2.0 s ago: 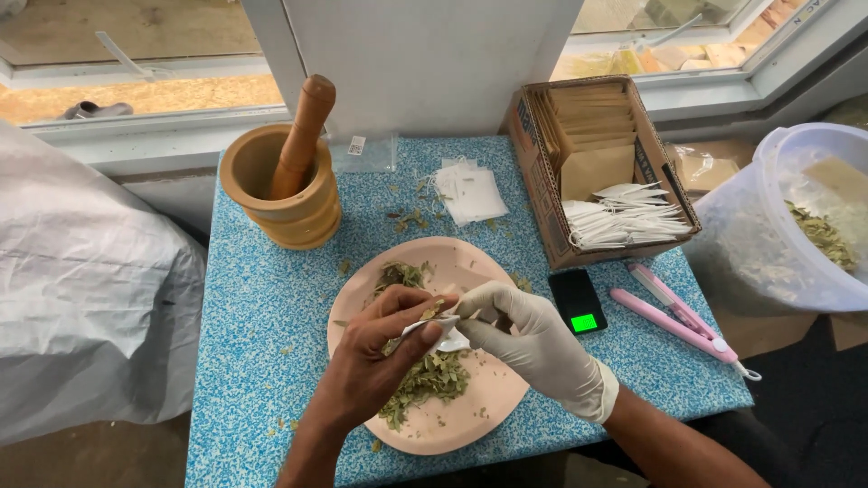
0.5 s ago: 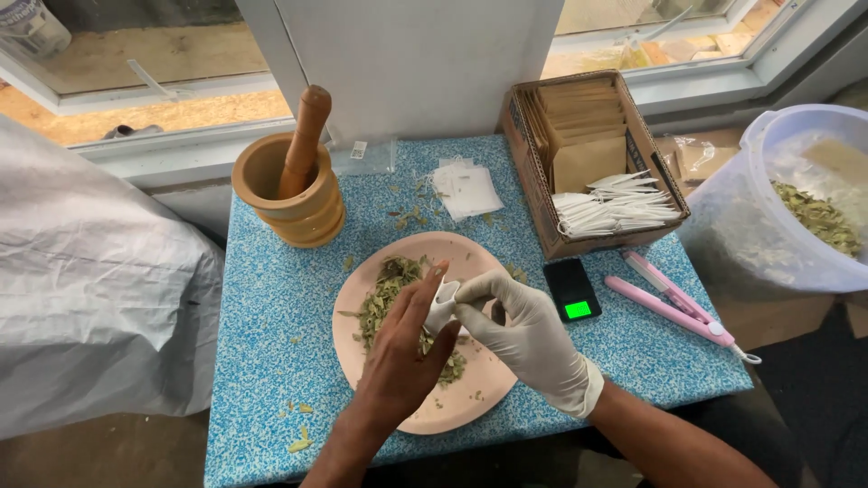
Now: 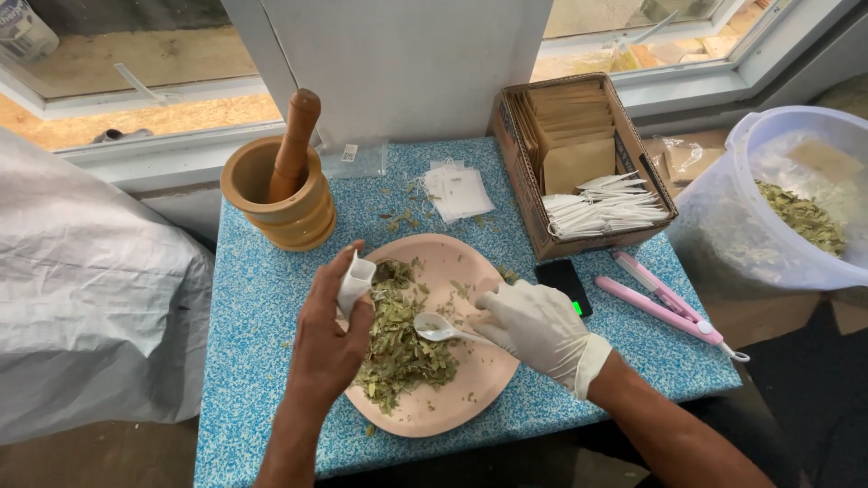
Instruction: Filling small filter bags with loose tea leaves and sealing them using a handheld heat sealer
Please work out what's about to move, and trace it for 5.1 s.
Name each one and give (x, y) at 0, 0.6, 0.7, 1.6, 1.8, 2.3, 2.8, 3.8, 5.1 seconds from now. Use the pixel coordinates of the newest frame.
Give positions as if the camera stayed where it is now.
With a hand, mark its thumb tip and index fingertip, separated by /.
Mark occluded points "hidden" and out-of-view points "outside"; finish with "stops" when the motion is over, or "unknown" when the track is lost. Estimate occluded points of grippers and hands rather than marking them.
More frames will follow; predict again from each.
white filter bag: (355, 285) (360, 284) (359, 286) (374, 309) (380, 311) (404, 318) (435, 325) (405, 298) (443, 301)
white plastic spoon: (452, 331) (447, 326) (450, 321) (450, 326) (465, 309) (483, 299) (476, 307) (471, 280) (457, 349)
left hand: (368, 298)/(361, 245) (359, 305)/(370, 250) (356, 309)/(371, 251) (361, 330)/(389, 279) (365, 337)/(395, 283) (396, 343)/(417, 296) (438, 355)/(440, 293) (417, 329)/(408, 260) (422, 329)/(429, 266)
right hand: (474, 321)/(492, 314) (471, 338)/(483, 329) (476, 326)/(482, 320) (471, 317)/(474, 320) (487, 299)/(484, 303) (514, 294)/(493, 285) (498, 297)/(482, 300) (510, 281)/(494, 274) (470, 305)/(460, 294)

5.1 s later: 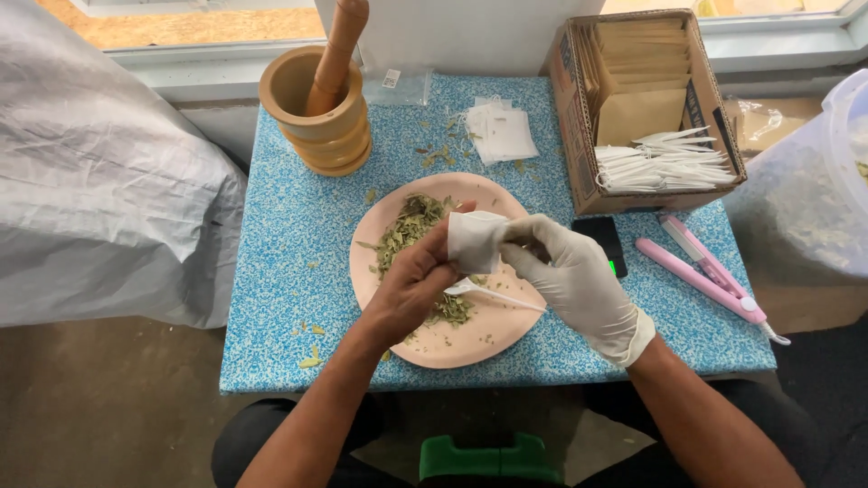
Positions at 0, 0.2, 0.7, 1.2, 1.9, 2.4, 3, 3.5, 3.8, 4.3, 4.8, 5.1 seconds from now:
white filter bag: (475, 241) (482, 248) (610, 213) (595, 234) (595, 234) (595, 234) (573, 230) (510, 233) (467, 233) (428, 246) (425, 247) (445, 256)
white plastic spoon: (486, 291) (486, 291) (486, 291) (486, 291) (486, 291) (486, 291) (486, 291) (486, 291) (486, 291) (467, 282) (488, 241) (484, 258)
left hand: (449, 267)/(464, 204) (451, 276)/(465, 200) (361, 211)/(348, 153) (356, 202)/(340, 156) (400, 201)/(418, 180) (389, 201)/(406, 184) (385, 205)/(404, 187) (519, 306)/(480, 208) (463, 259)/(457, 206) (415, 263)/(425, 227) (407, 262)/(418, 229) (422, 270)/(437, 231)
right hand: (502, 248)/(493, 235) (509, 246)/(502, 234) (638, 219)/(644, 221) (707, 171)/(693, 152) (623, 197)/(616, 187) (584, 259)/(595, 232) (579, 244)/(589, 243) (531, 233)/(533, 229) (506, 244)/(503, 225) (484, 282)/(487, 275) (518, 246)/(514, 236) (510, 261)/(505, 255)

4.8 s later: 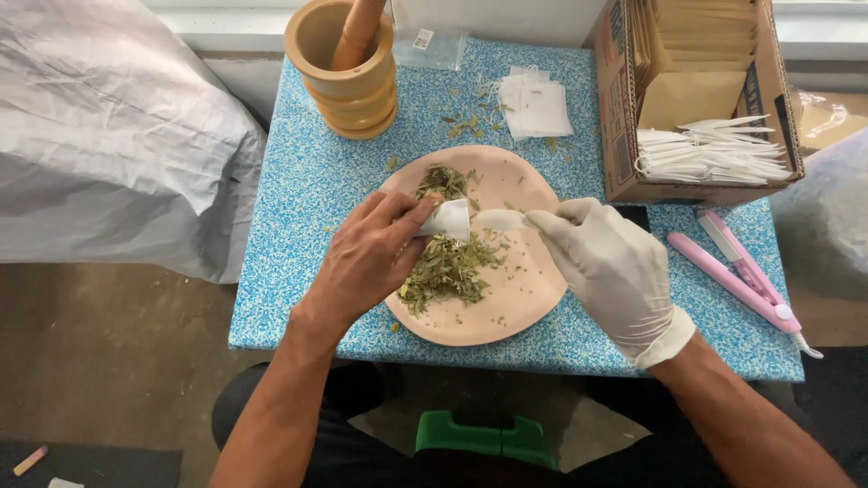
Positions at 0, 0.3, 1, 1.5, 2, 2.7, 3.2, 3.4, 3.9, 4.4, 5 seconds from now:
white filter bag: (448, 220) (466, 231) (471, 244) (437, 220) (454, 206) (538, 240) (594, 233) (615, 230) stops
white plastic spoon: (514, 220) (509, 237) (515, 249) (530, 218) (514, 220) (534, 233) (558, 248) stops
left hand: (425, 235)/(441, 201) (441, 244)/(461, 205) (444, 253)/(462, 224) (416, 233)/(420, 205) (439, 223)/(430, 203) (525, 273)/(518, 241) (433, 204)/(431, 174) (427, 203)/(423, 167) (422, 196)/(424, 176) (402, 140)/(409, 128) (378, 156)/(383, 144)
right hand: (545, 228)/(541, 217) (535, 243)/(530, 236) (523, 249)/(508, 234) (548, 227)/(534, 212) (527, 233)/(528, 230) (549, 238)/(545, 215) (614, 225)/(625, 218) (607, 183)/(618, 166) (654, 132)/(636, 121) (642, 199)/(623, 191) (640, 260)/(633, 220)

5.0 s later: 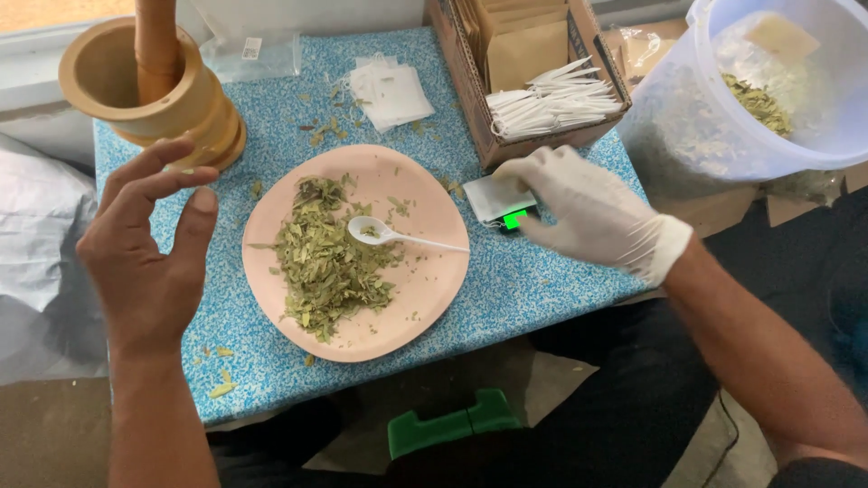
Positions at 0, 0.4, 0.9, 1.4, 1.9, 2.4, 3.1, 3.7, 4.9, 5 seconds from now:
white filter bag: (496, 195) (496, 195) (496, 195) (485, 186) (375, 222) (351, 218) (374, 219) (381, 224) (348, 188) (348, 189)
pink handheld heat sealer: (611, 209) (611, 209) (611, 209) (611, 209) (611, 209) (611, 209) (611, 209) (611, 209) (601, 195) (593, 193)
left hand: (206, 190)/(206, 177) (211, 190)/(210, 174) (210, 193)/(210, 179) (219, 198)/(219, 185) (360, 248)/(328, 161) (320, 213)/(338, 203) (379, 242)/(373, 198) (366, 227)/(370, 221) (308, 196)/(328, 178) (307, 193)/(326, 174)
right hand: (520, 218)/(503, 183) (541, 163)/(512, 161) (485, 245)/(493, 193) (491, 192)/(510, 201) (408, 209)/(409, 201) (428, 180)/(414, 166) (407, 187)/(376, 186) (415, 186)/(394, 175) (583, 225)/(613, 169) (591, 219)/(602, 168)

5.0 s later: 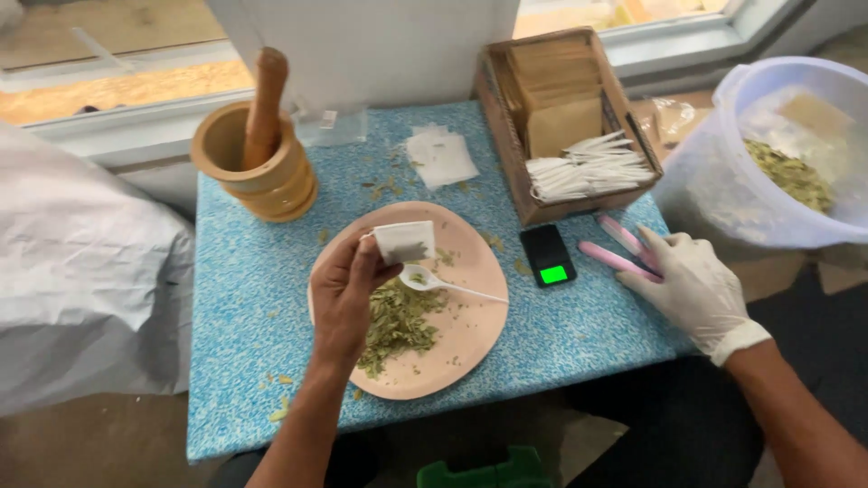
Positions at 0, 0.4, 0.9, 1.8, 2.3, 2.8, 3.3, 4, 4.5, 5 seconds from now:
white filter bag: (404, 243) (415, 248) (409, 257) (408, 257) (421, 285) (423, 288) (415, 261) (416, 269) (420, 267) (420, 276)
pink handheld heat sealer: (627, 253) (573, 247) (452, 250) (448, 257) (452, 260) (444, 265) (436, 242) (439, 246) (439, 246) (443, 254)
left hand: (371, 246)/(386, 229) (371, 248)/(393, 230) (367, 250)/(393, 228) (389, 259)/(413, 242) (384, 254)/(412, 242) (359, 256)/(346, 206) (402, 269)/(396, 245) (406, 262)/(416, 253) (406, 265)/(409, 246) (406, 270)/(410, 258)
right hand: (625, 277)/(636, 229) (575, 267)/(577, 261) (466, 275)/(446, 230) (464, 278)/(448, 245) (458, 275)/(436, 240) (453, 275)/(430, 247) (445, 246)/(427, 232) (439, 270)/(423, 234) (439, 269)/(423, 233) (446, 275)/(432, 243)

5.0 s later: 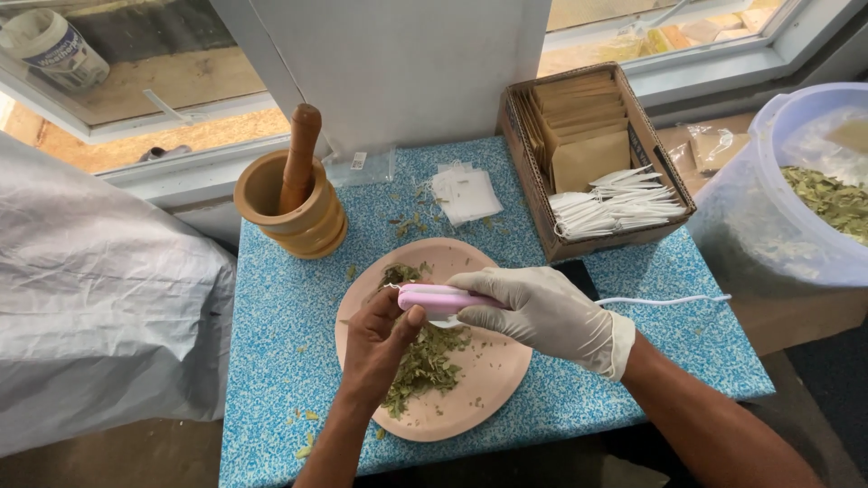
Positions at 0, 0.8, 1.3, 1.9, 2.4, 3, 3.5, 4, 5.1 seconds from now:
pink handheld heat sealer: (456, 300) (454, 299) (456, 287) (454, 290) (453, 291) (453, 291) (453, 292) (454, 295) (455, 278)
right hand: (463, 317)/(450, 283) (455, 319)/(449, 288) (460, 306)/(451, 274) (457, 312)/(450, 273) (455, 316)/(449, 275) (457, 312)/(449, 275) (452, 315)/(444, 282) (459, 310)/(437, 295) (449, 297)/(447, 264)

